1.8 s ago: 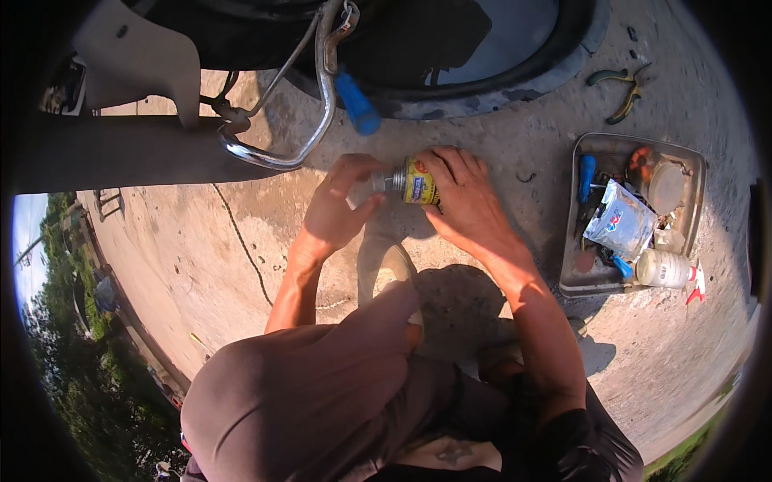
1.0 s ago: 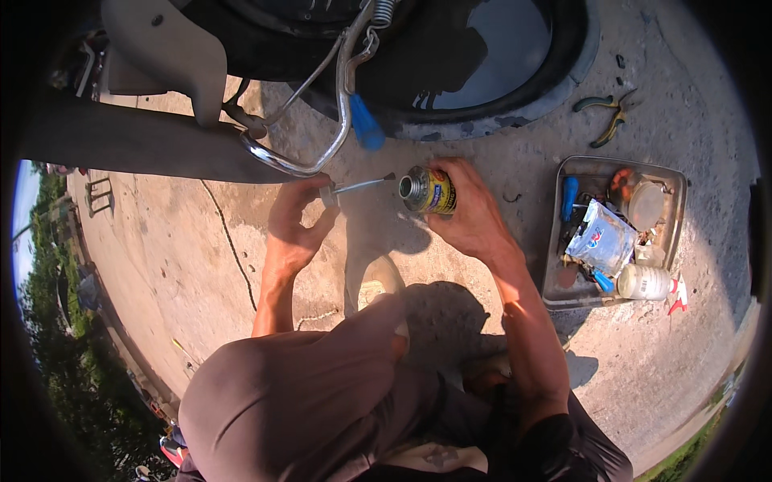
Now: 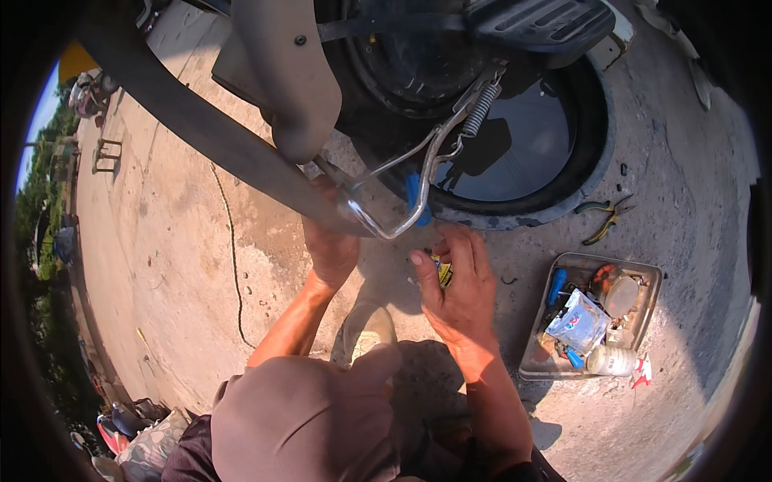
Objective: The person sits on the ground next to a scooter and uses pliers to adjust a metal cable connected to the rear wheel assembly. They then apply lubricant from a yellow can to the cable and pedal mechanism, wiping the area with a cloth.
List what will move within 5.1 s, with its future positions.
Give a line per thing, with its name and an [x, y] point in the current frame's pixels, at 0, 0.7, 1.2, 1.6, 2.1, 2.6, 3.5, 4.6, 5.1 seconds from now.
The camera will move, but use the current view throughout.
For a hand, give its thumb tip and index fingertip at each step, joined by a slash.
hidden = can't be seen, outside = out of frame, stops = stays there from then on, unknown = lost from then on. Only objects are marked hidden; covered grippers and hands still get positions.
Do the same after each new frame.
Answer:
can cap with brush applicator: hidden hidden hidden hidden hidden hidden hidden [365, 224] [368, 255]
awl tool with thick blue handle: [417, 200] [413, 185] [415, 195] [423, 223] [433, 216] [421, 229] [429, 227] [429, 233] [438, 220]
left hand: [355, 207]/[330, 187] [352, 218]/[329, 195] [353, 220]/[334, 196] [364, 209]/[339, 186] [371, 216]/[348, 196] [365, 219]/[341, 194] [367, 218]/[346, 191] [366, 245]/[352, 219] [369, 266]/[369, 244]
right hand: [415, 259]/[440, 216] [405, 204]/[417, 174] [410, 209]/[419, 185] [409, 214]/[428, 183] [420, 213]/[429, 182] [420, 210]/[411, 193] [419, 219]/[433, 182] [429, 212]/[424, 201] [445, 195]/[425, 200]

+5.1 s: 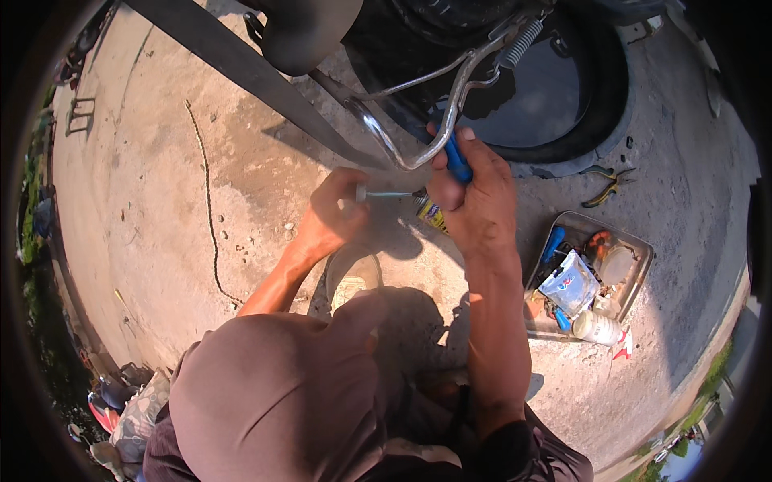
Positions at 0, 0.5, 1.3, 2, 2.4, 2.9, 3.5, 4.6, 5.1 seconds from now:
can cap with brush applicator: [363, 194] [394, 190] hidden hidden hidden [423, 206] stops
awl tool with thick blue handle: [456, 159] [450, 161] [441, 143] [424, 126] hidden hidden hidden [400, 169] [375, 126]
left hand: [361, 205]/[362, 182] [383, 202]/[397, 177] [387, 105]/[355, 62] [385, 50]/[361, 33] [384, 56]/[363, 37] [383, 60]/[367, 40] [360, 72]/[360, 55] [350, 49]/[336, 47] [343, 46]/[313, 59]
right hand: [462, 133]/[438, 137] [440, 141]/[439, 132] [426, 146]/[448, 114] [408, 131]/[422, 120] [409, 131]/[425, 130] [412, 97]/[402, 103] [406, 123]/[393, 126] [383, 169]/[372, 166] [363, 122]/[359, 109]

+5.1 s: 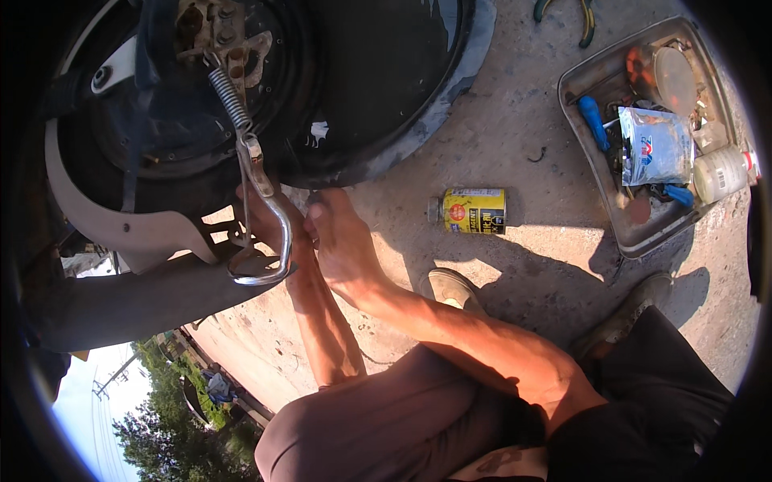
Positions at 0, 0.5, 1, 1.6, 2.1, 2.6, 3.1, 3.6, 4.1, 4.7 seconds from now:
awl tool with thick blue handle: [312, 211] [314, 207] [300, 185] [320, 189] stops
yellow and blue foil packet: [656, 147] [656, 147] [656, 147] [656, 147] [656, 147] [634, 143] [652, 177] [640, 167] [633, 196] [629, 220]
left hand: [258, 175]/[265, 190] [256, 180]/[269, 183] [267, 182]/[259, 179] [402, 242]/[406, 246] [544, 265]/[543, 257] [556, 233]/[564, 220] [627, 244]/[631, 200] [612, 195]/[622, 150] [603, 206]/[605, 191] [590, 230]/[609, 210]
right hand: [315, 208]/[313, 196] [315, 210]/[316, 211] [294, 190]/[304, 196] [420, 247]/[412, 295] [648, 244]/[649, 171] [662, 165]/[647, 132] [647, 135]/[631, 128] [644, 187]/[628, 159] [640, 205]/[618, 178] [641, 231]/[621, 187]

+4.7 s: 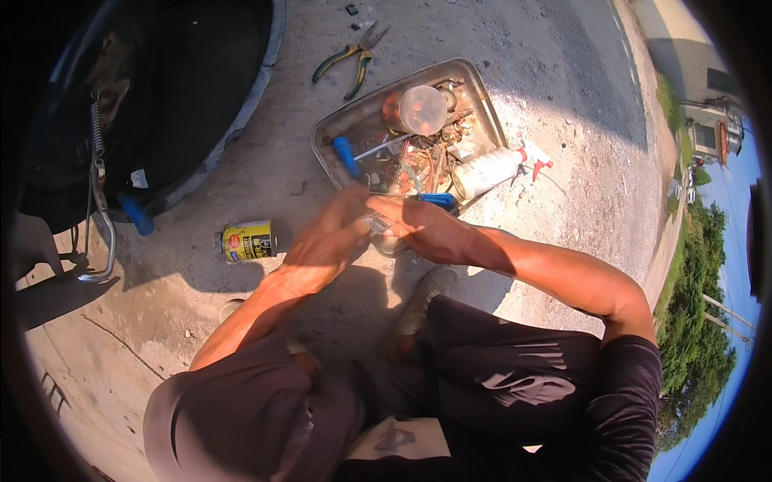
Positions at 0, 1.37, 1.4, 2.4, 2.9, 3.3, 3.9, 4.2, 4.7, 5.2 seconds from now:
yellow and blue foil packet: [381, 224] [374, 211] [372, 209] [397, 191] [370, 198] [394, 202] [376, 214] [371, 204] [387, 186] [367, 195]
left hand: [350, 242]/[363, 221] [352, 221]/[349, 210] [349, 217]/[346, 205] [354, 212]/[346, 210] [363, 204]/[361, 192] [365, 225]/[367, 208] [341, 213]/[339, 198] [343, 210]/[338, 204] [375, 211]/[365, 181] [337, 199]/[333, 198]
right hand: [396, 230]/[366, 198] [403, 214]/[383, 201] [405, 212]/[385, 201] [385, 136]/[385, 138] [352, 165]/[353, 166] [413, 102]/[404, 106] [389, 195]/[388, 190] [383, 191]/[379, 190] [391, 109]/[371, 117] [369, 175]/[365, 171]

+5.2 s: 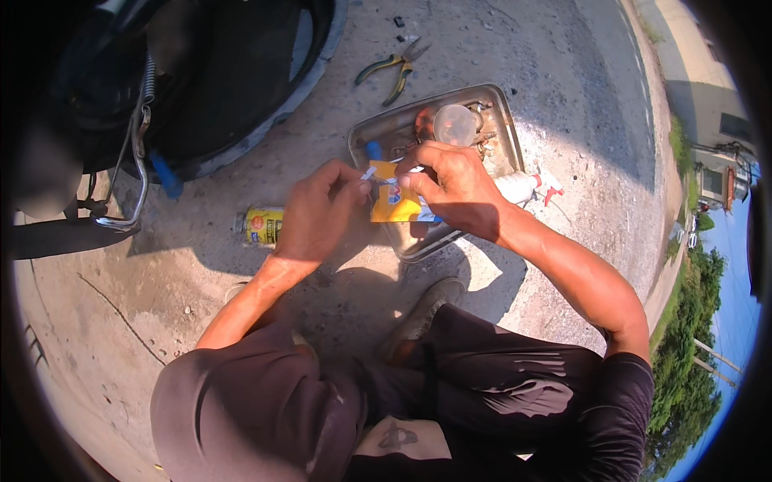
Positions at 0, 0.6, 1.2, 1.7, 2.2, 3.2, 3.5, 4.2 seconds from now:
thin torn packet strip: hidden hidden hidden hidden [343, 181] [378, 230] [352, 262] [351, 236]
needle tool with slim blue handle: [474, 206] [474, 206] [474, 206] [474, 206] [474, 206] [474, 206] [474, 206] [449, 215]
left hand: [371, 196]/[366, 195] [372, 208]/[363, 202] [356, 205]/[360, 195] [355, 209]/[354, 202] [337, 213]/[333, 213] [347, 273]/[352, 263] [328, 282]/[333, 269] [333, 260]/[333, 244]
right hand: [407, 178]/[403, 173] [399, 175]/[395, 175] [394, 187]/[395, 177] [384, 202]/[372, 185] [412, 187]/[401, 182] [403, 193]/[400, 207] [408, 279]/[411, 275] [453, 212]/[453, 203]

